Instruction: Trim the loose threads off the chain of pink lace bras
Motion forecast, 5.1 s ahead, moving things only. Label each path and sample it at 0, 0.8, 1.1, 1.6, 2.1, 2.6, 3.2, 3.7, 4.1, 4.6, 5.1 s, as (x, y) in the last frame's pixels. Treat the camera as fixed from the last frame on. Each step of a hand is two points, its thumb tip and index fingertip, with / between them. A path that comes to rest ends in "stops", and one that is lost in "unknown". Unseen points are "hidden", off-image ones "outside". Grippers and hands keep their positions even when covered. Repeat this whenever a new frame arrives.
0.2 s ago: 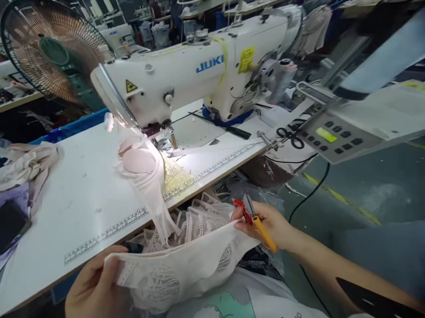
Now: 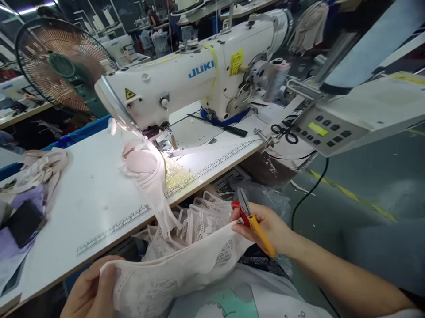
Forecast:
scissors with red and orange handles: (251, 221) (211, 173) (202, 162) (206, 162) stops
pale pink lace bra: (178, 274) (189, 256) (180, 251) (151, 265) (149, 269) (147, 275) (148, 264) (147, 260) (169, 268) (182, 267) (183, 260)

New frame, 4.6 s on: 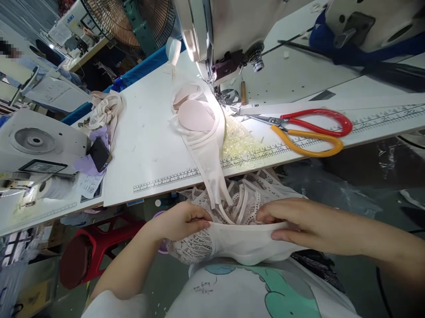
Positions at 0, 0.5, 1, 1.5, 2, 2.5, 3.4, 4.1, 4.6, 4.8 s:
pale pink lace bra: (229, 242) (232, 237) (235, 236) (237, 231) (240, 236) (235, 241) (241, 231) (243, 229) (250, 229) (279, 232)
left hand: (210, 224)/(214, 229) (205, 216)/(207, 224) (204, 217)/(207, 223) (205, 216)/(207, 225) (202, 218)/(205, 227) (206, 219)/(208, 223) (200, 210)/(200, 218) (209, 209)/(205, 216) (208, 203)/(209, 208) (245, 204)/(251, 203)
right hand: (271, 231)/(258, 228) (271, 216)/(284, 225) (274, 206)/(293, 219) (274, 202)/(278, 207) (288, 207)/(279, 204) (262, 212)/(255, 215) (281, 210)/(273, 209) (288, 201)/(285, 205) (297, 202)/(293, 208) (304, 204)/(299, 211)

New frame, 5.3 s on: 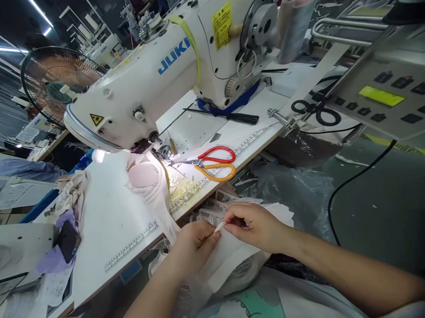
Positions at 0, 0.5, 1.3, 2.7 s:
scissors with red and orange handles: (207, 163) (207, 163) (242, 232) (247, 233)
pale pink lace bra: (224, 258) (223, 256) (210, 269) (214, 270)
left hand: (219, 231)/(207, 249) (220, 226)/(219, 235) (200, 231)/(199, 237) (200, 232)/(201, 237)
right hand: (226, 224)/(230, 230) (218, 194)/(217, 198) (244, 262)/(251, 236) (232, 245)/(252, 243)

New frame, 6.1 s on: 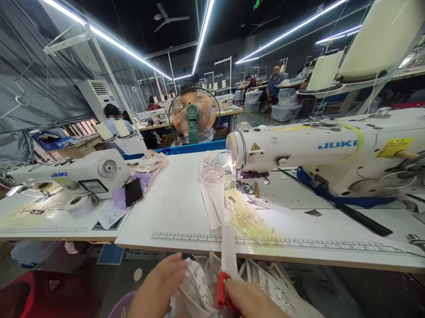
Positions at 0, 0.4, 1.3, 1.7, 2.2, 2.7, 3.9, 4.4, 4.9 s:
scissors with red and orange handles: hidden hidden (232, 256) (227, 254) (232, 249) (262, 314) (274, 289) (272, 303) (270, 317)

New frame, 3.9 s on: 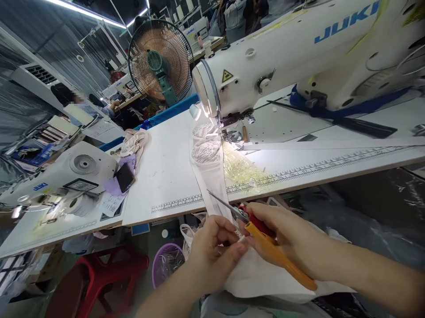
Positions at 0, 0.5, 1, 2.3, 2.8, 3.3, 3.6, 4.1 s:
scissors with red and orange handles: (258, 230) (258, 240) (258, 249) hidden hidden (287, 240) (271, 226) (278, 224)
pale pink lace bra: (262, 276) (255, 253) (258, 282) (235, 285) (251, 306) (252, 296) (245, 283) (252, 277)
left hand: (243, 245)/(234, 234) (219, 245)/(221, 247) (236, 257)/(240, 261) (196, 242)/(216, 252) (208, 258)/(205, 265) (235, 245)/(232, 257) (240, 242)/(229, 233) (247, 251)/(234, 224)

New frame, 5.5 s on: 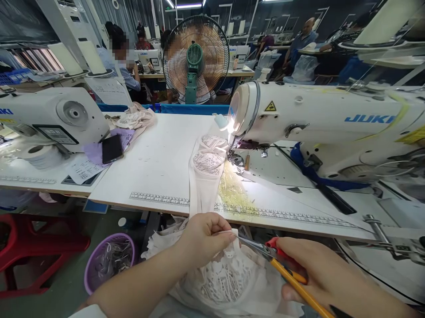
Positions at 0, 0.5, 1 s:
scissors with red and orange handles: (279, 260) (283, 266) (278, 269)
left hand: (241, 237)/(229, 238) (245, 242)/(233, 242) (247, 244)/(232, 249)
right hand: (275, 288)/(294, 273) (274, 289)/(290, 283) (284, 305)/(281, 289)

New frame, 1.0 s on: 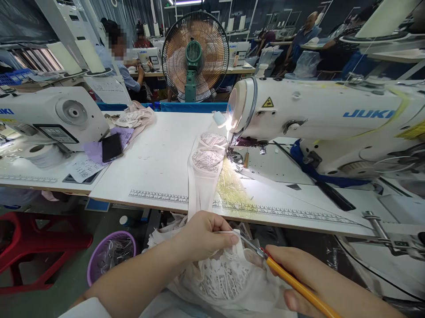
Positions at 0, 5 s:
scissors with red and orange handles: (274, 263) (208, 247)
pale pink lace bra: (207, 157) (169, 273)
left hand: (243, 240)/(229, 244) (123, 272)/(115, 280)
right hand: (278, 297)/(276, 283) (217, 252)/(205, 249)

